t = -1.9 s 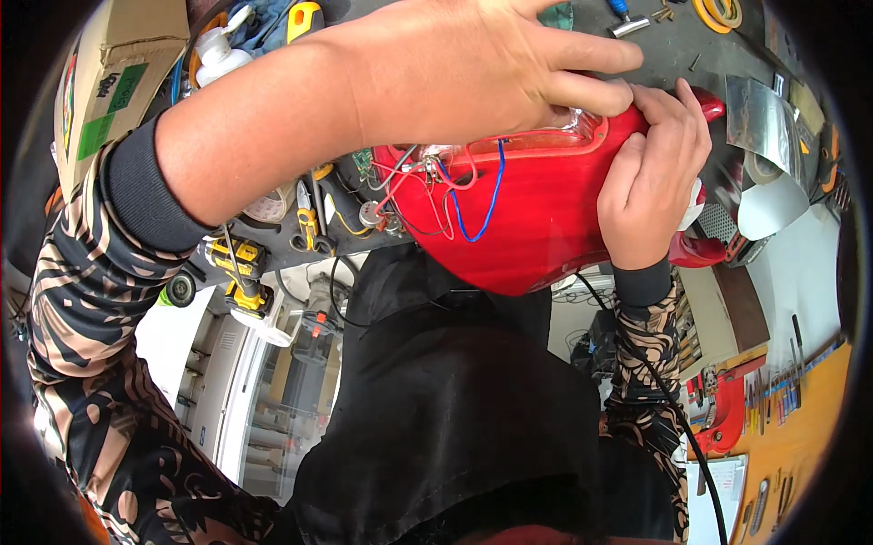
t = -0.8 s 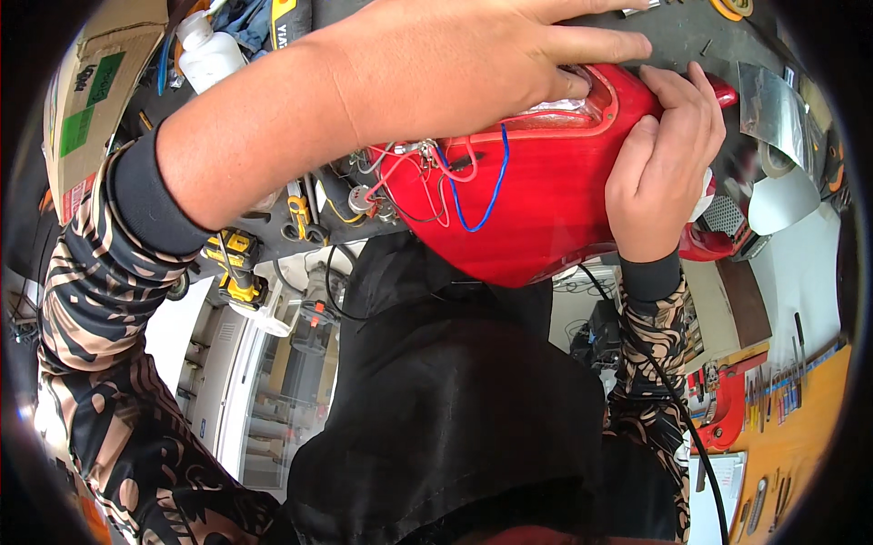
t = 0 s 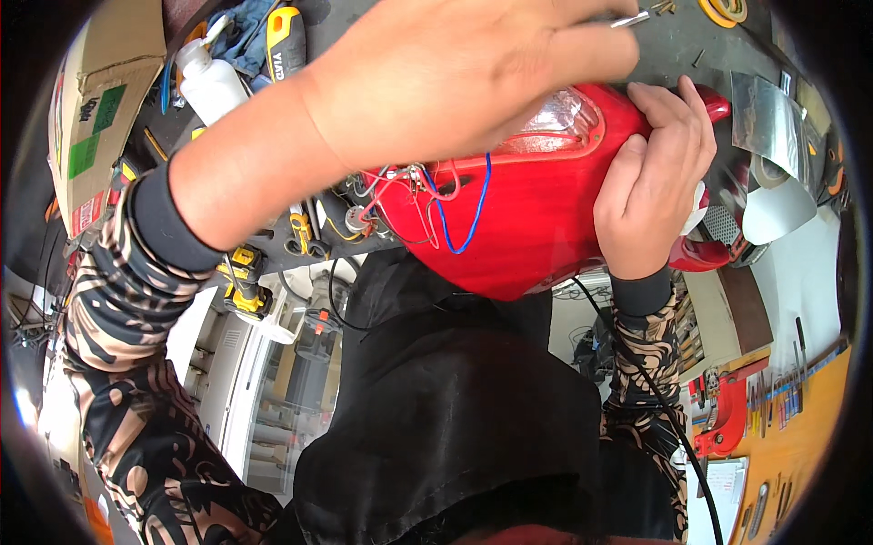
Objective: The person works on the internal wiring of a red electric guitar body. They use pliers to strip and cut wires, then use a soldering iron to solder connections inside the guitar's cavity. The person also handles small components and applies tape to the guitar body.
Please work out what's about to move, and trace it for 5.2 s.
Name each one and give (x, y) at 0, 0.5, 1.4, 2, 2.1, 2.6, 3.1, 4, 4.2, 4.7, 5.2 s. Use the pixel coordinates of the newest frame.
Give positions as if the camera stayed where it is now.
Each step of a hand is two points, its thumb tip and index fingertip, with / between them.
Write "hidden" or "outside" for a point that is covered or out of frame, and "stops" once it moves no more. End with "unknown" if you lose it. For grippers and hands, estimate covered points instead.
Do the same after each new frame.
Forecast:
left hand: (564, 81)/(599, 45) (567, 93)/(603, 10) (482, 117)/(466, 102) (509, 84)/(490, 63) (514, 82)/(499, 63) outside (460, 166)/(492, 128) (513, 172)/(549, 138) (517, 179)/(547, 136) (518, 180)/(555, 146) (514, 163)/(546, 130)
right hand: (641, 138)/(638, 90) (637, 137)/(636, 88) (631, 135)/(628, 86) (634, 137)/(637, 88) (634, 135)/(638, 87) (637, 135)/(632, 86) (593, 168)/(622, 80) (588, 173)/(619, 79) stops

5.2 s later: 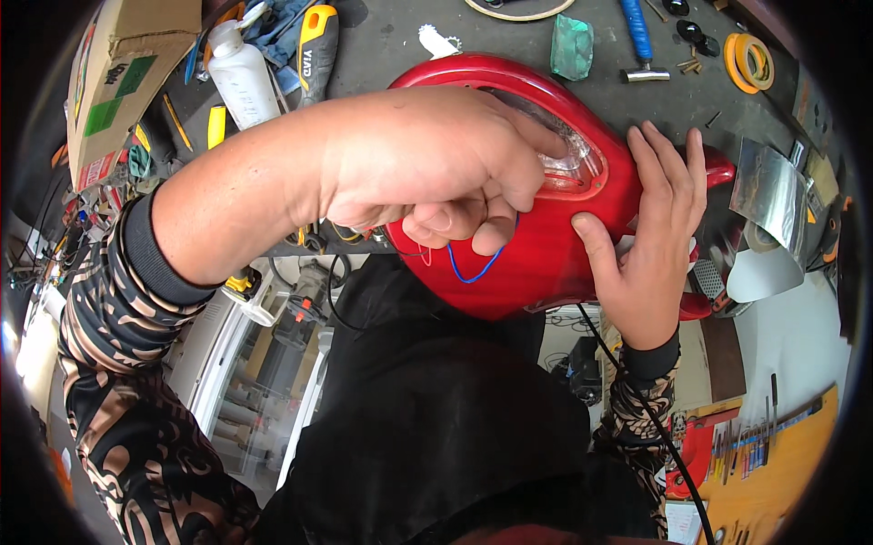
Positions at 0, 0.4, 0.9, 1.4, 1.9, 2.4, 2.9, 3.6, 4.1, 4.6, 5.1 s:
left hand: (520, 199)/(555, 167) (517, 200)/(561, 170) (527, 200)/(561, 169) (521, 197)/(555, 167) (479, 69)/(534, 40) (557, 141)/(623, 96) (557, 102)/(602, 74) (577, 113)/(611, 87) (526, 150)/(544, 130) (536, 151)/(546, 146) (526, 144)/(534, 137)

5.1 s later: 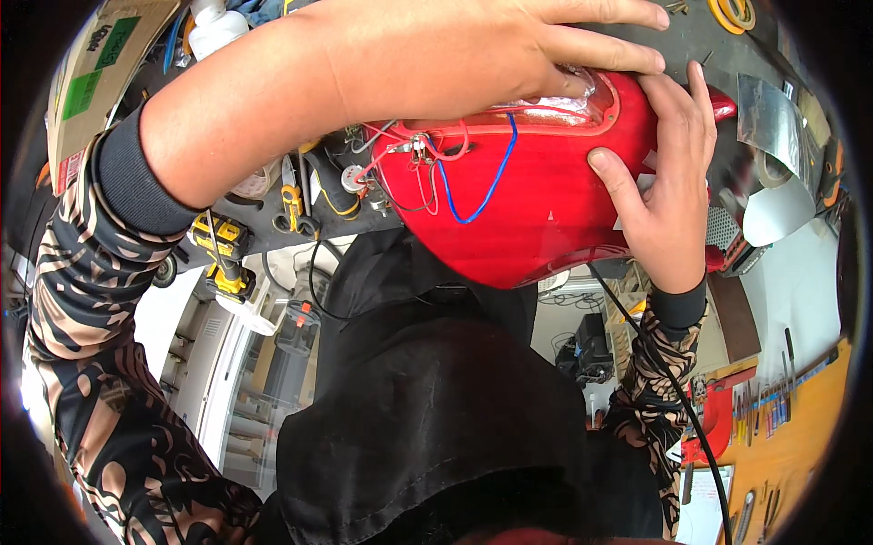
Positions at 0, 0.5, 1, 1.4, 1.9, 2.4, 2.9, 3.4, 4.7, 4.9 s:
left hand: (525, 86)/(531, 81) (513, 88)/(523, 89) (537, 99)/(552, 103) (527, 83)/(561, 97) (523, 89)/(557, 95) (499, 78)/(532, 93) (544, 78)/(570, 94) (524, 77)/(526, 69) (360, 198)/(350, 132) (361, 193)/(358, 131)
right hand: (598, 146)/(640, 70) (595, 148)/(638, 71) (594, 148)/(651, 66) (593, 149)/(654, 67) (589, 147)/(669, 74) (597, 150)/(695, 61) (596, 151)/(697, 59) unknown

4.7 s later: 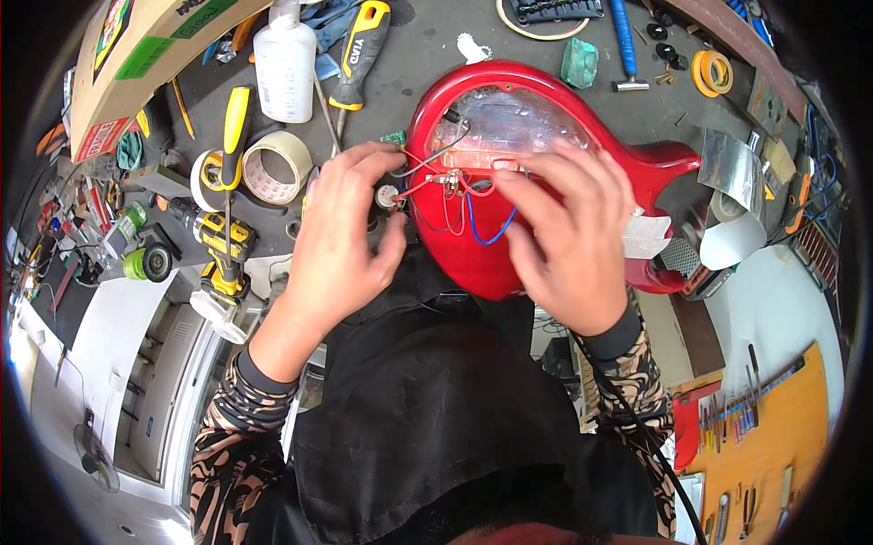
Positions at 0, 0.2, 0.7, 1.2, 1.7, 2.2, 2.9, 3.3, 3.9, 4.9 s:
wiring harness with potentiometers and jack: (424, 183) (424, 183) (479, 72) (527, 52) (509, 42) stops
left hand: (389, 215)/(396, 158) (387, 211)/(399, 157) (435, 78)/(453, 30) (460, 33)/outside (399, 209)/(418, 202) (409, 237)/(418, 231) (460, 325)/(462, 317) (434, 226)/(391, 193) (463, 219)/(400, 141) (495, 312)/(490, 292)
right hand: (531, 217)/(511, 173) (489, 204)/(462, 168) (527, 114)/(546, 68) (577, 77)/(599, 37) (616, 142)/(629, 102) (589, 260)/(597, 268) (603, 250)/(600, 221) (473, 162)/(450, 136) (496, 168)/(466, 147) (753, 246)/(781, 240)

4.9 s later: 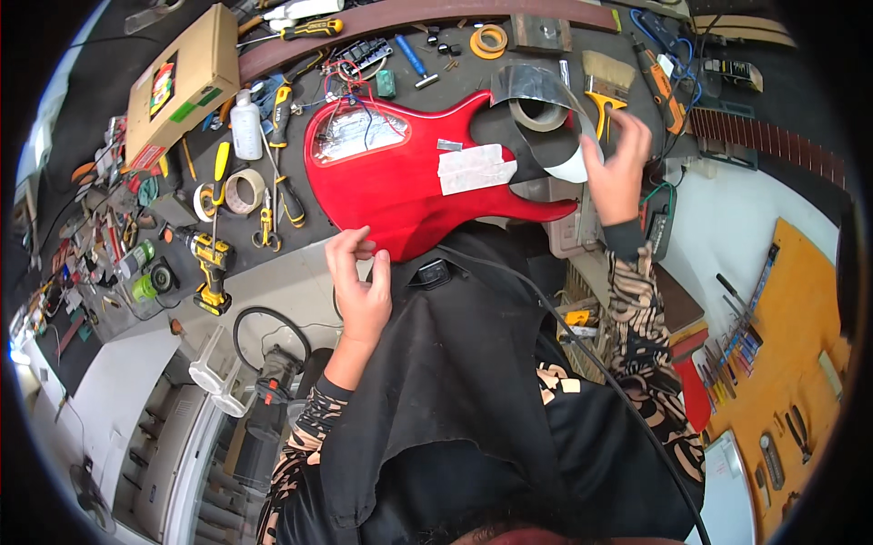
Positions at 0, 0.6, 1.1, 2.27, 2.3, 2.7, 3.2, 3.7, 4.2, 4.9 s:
yellow-handled scissors: (267, 222) (267, 222) (267, 222) (267, 222) (267, 222) (267, 222) (271, 221) (271, 222) (273, 237) (324, 260)
small piece of foil tape: (449, 144) (449, 144) (448, 141) (363, 155) (363, 155) (370, 150) (389, 153) (384, 157) (376, 160) (346, 228)
left hand: (379, 253)/(364, 230) (315, 250)/(309, 244) (341, 244)/(336, 236) (300, 213)/(289, 206) (301, 213)/(289, 206) (307, 210)/(287, 204) (275, 244)/(263, 231) (275, 244)/(264, 231) (284, 259)/(272, 249) (343, 282)/(319, 275)
right hand: (588, 134)/(609, 112) (511, 81)/(511, 50) (455, 140)/(468, 125) (362, 149)/(368, 155) (362, 148)/(368, 153) (371, 147)/(374, 146) (391, 148)/(393, 153) (385, 148)/(388, 158) (379, 151)/(380, 155) (348, 229)/(344, 221)

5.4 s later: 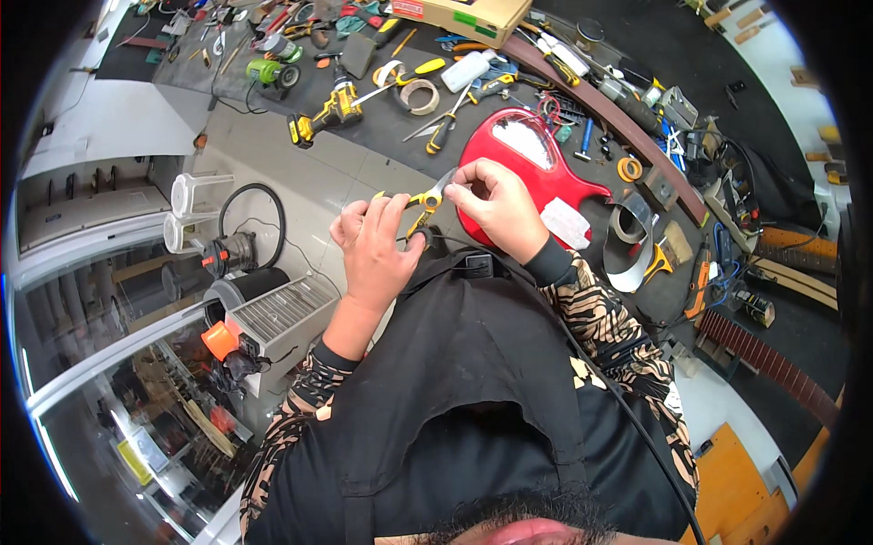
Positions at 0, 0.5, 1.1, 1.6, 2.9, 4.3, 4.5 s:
yellow-handled scissors: (428, 199) (294, 248) (325, 217) (364, 204) (450, 175) (490, 159) (488, 158)
small piece of foil tape: (447, 181) (410, 208) (367, 241) (391, 244) (482, 208) (515, 197) (512, 197)
left hand: (413, 235)/(406, 197) (304, 275)/(282, 250) (348, 243)/(337, 218) (383, 238)/(374, 212) (475, 204)/(452, 184) (515, 196)/(487, 173) (512, 194)/(486, 173)
right hand: (449, 191)/(455, 186) (383, 227)/(384, 216) (371, 253)/(378, 223) (397, 257)/(400, 229) (490, 209)/(484, 215) (518, 207)/(519, 209) (517, 204)/(514, 204)

